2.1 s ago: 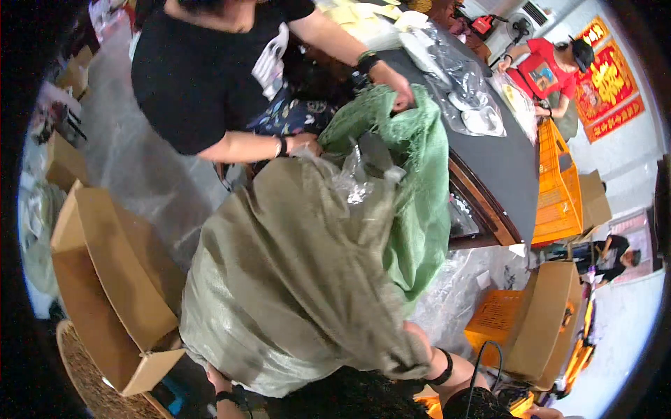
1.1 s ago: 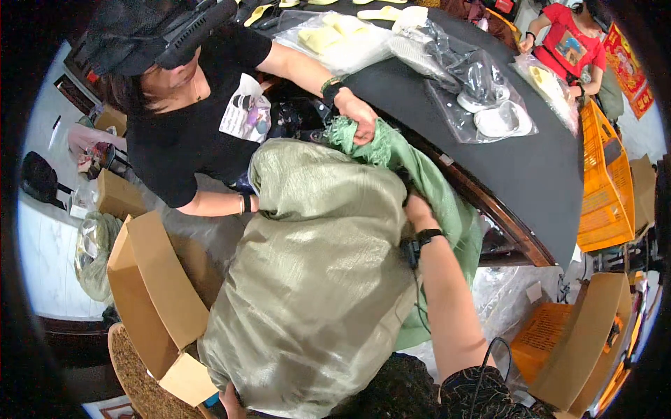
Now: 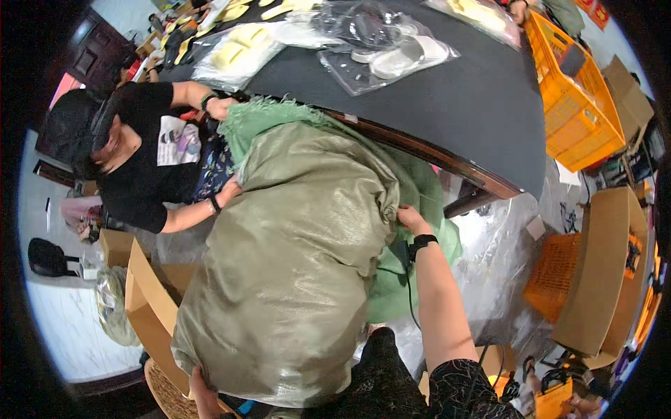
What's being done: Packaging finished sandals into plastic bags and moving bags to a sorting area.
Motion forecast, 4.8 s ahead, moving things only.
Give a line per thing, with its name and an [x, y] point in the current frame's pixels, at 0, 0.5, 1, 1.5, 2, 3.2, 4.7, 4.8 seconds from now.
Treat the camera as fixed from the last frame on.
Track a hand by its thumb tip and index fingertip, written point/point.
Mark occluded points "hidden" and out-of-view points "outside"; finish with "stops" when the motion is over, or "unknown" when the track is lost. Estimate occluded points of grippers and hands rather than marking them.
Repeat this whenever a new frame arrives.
olive woven sack: [288, 262] [292, 261] [295, 266] [288, 278] [271, 287] [391, 278] [252, 360] [273, 361]
green woven sack of sandals: [419, 209] [419, 209] [426, 233] [411, 253] [397, 240] hidden outside outside
left hand: [196, 365]/[203, 363] [206, 368]/[209, 365] [205, 369]/[210, 369] [193, 360]/[201, 354] [190, 370]/[197, 363] outside/[357, 14] [161, 219]/[187, 67] [260, 309]/[270, 143]
right hand: [392, 208]/[394, 207] [385, 228]/[389, 227] [393, 244]/[395, 234] [433, 225]/[436, 217] [406, 262]/[400, 257] [486, 377]/[498, 351] unknown

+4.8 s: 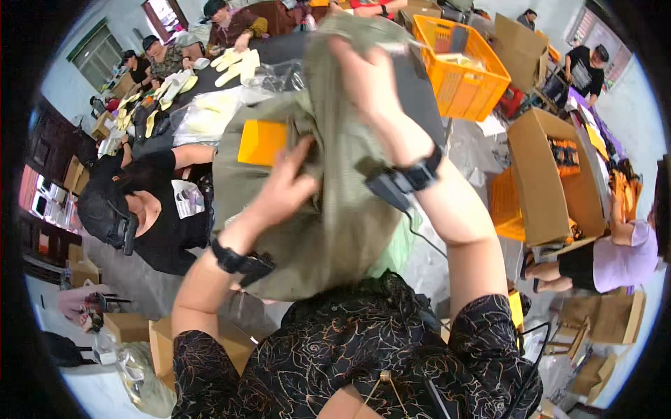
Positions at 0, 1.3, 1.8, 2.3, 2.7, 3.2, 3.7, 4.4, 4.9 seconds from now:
olive woven sack: [325, 183] [304, 171] [351, 200] [322, 209] [305, 220] [193, 227] [253, 185] [244, 181] [185, 169]
green woven sack of sandals: [398, 246] [392, 242] [415, 251] [369, 272] stops
left hand: [315, 183]/[305, 140] [255, 129]/[246, 119] [246, 80]/[235, 71] [161, 178]/[152, 157] [244, 348]/[220, 321] unknown
right hand: [333, 47]/[338, 46] [380, 289]/[380, 283] [400, 307]/[398, 300] [394, 225]/[367, 273] [371, 146]/[377, 125] outside [319, 120]/[315, 99] [316, 171]/[308, 153] [204, 73]/[216, 58]

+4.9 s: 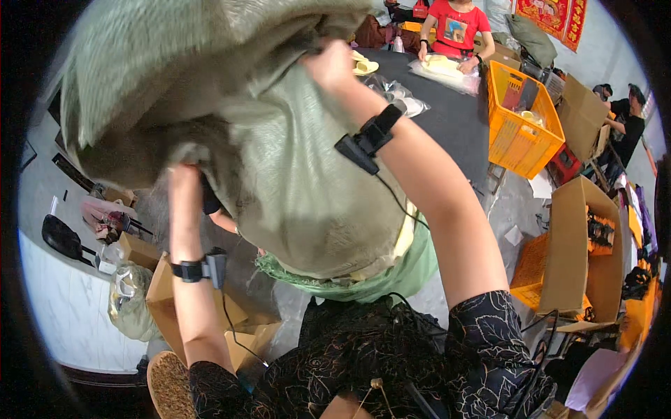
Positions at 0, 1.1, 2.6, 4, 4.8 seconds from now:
olive woven sack: [257, 120] [258, 130] [168, 339] [231, 314] [223, 339]
green woven sack of sandals: [383, 274] [398, 229] [350, 219] [271, 181] [271, 181]
left hand: [196, 164]/[191, 150] [220, 71]/[202, 66] unknown
right hand: [293, 57]/[305, 50] [451, 230]/[443, 230] [426, 218]/[425, 225] [209, 260]/[208, 245] [201, 332]/[197, 320]

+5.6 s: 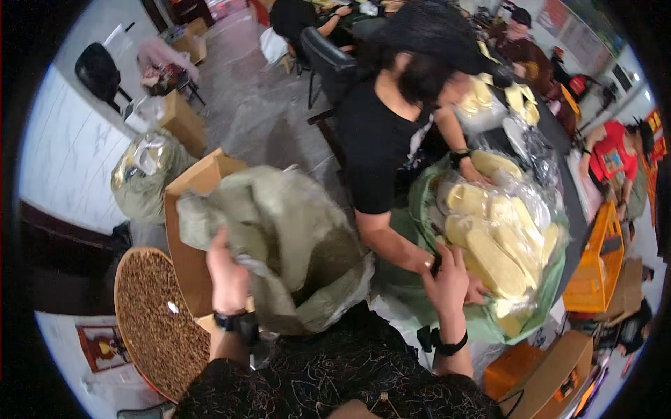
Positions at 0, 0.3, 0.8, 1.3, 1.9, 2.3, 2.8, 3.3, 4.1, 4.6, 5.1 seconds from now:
olive woven sack: [283, 246] [321, 223] [277, 119] [247, 62] [255, 69] [261, 58] [260, 63] [256, 65] [256, 58] [244, 53] [202, 43]
stack of clear plastic bags: [480, 107] [480, 107] [480, 107] [480, 107] [480, 107] [460, 105] [458, 106] [454, 104] [463, 93] [404, 20] [259, 21]
left hand: [228, 231]/[240, 224] [327, 239]/[329, 232] [213, 102]/[229, 95] [212, 58]/[218, 58] [227, 23]/[225, 24] [248, 20]/[248, 22] [235, 31]/[235, 34] [232, 38]/[233, 40] [229, 40]/[227, 38] [200, 43]/[199, 43] [172, 41]/[178, 38]
right hand: [421, 267]/[436, 247] [368, 238]/[369, 231] [355, 206]/[355, 199] [347, 90]/[354, 87] [429, 94]/[425, 103] [442, 109]/[439, 116] [443, 105]/[442, 115] [447, 109]/[444, 112] [439, 96]/[446, 100] [386, 38]/[394, 34] [268, 16]/[271, 16]

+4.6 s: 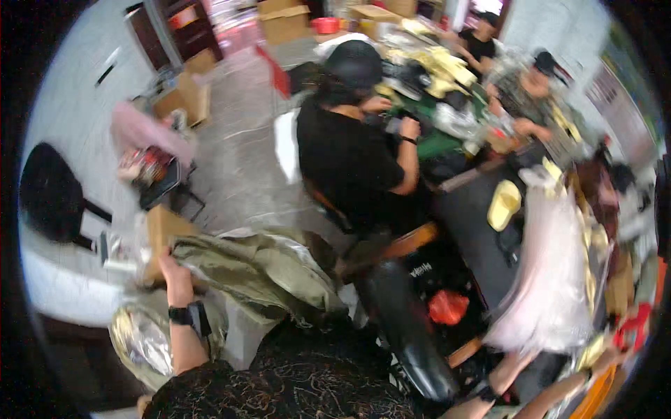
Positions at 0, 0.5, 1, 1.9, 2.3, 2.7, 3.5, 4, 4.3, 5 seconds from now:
olive woven sack: [262, 272] [176, 244] [149, 205] [173, 117] [182, 101] [192, 86] [235, 59] [224, 70] [217, 72] [223, 81]
stack of clear plastic bags: [545, 278] [263, 202] [246, 149] [312, 52] [322, 19] [323, 14] [347, 51] stops
yellow slide sandal: hidden hidden hidden hidden hidden hidden [370, 72] [373, 85] [368, 35] [347, 44]
left hand: [172, 250]/[170, 239] [121, 221]/[130, 212] [97, 191]/[107, 182] [148, 98]/[148, 96] [155, 81]/[155, 81] [171, 64]/[168, 64] [226, 37]/[223, 37] [215, 45]/[212, 45] [200, 56]/[196, 57] [207, 60]/[206, 59]
right hand: [513, 344]/[525, 333] [309, 241]/[316, 238] [273, 149]/[275, 148] [330, 53]/[335, 55] [338, 17]/[341, 20] [335, 13]/[342, 14] [355, 58]/[363, 63] [376, 85]/[382, 91] [376, 34]/[378, 39] [348, 48]/[349, 51]

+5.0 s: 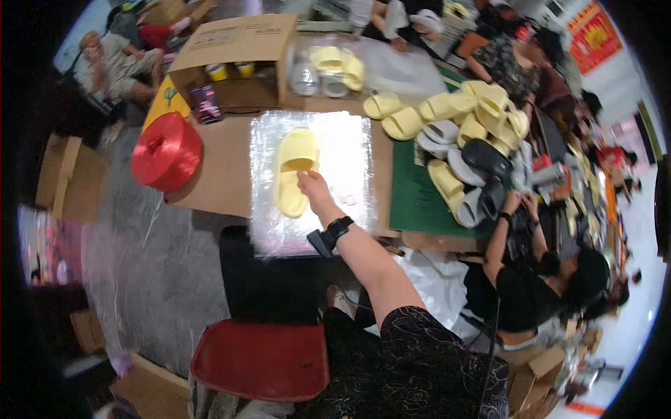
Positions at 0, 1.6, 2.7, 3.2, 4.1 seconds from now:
olive woven sack: [225, 406] hidden hidden hidden [173, 418]
yellow slide sandal: [296, 172] [494, 159] [494, 159] [494, 159] hidden
pair of black slide sandals: [489, 175] [476, 181] [319, 163] stops
yellow slide sandal: [447, 184] [447, 184] [445, 180] [497, 184] [481, 216]
left hand: outside [175, 378]/[170, 371] [158, 367]/[156, 359] [146, 310]/[146, 301] unknown
right hand: [300, 175]/[301, 176] [478, 182]/[483, 186] [436, 187]/[440, 190] [502, 183]/[496, 186] [336, 290]/[336, 283]

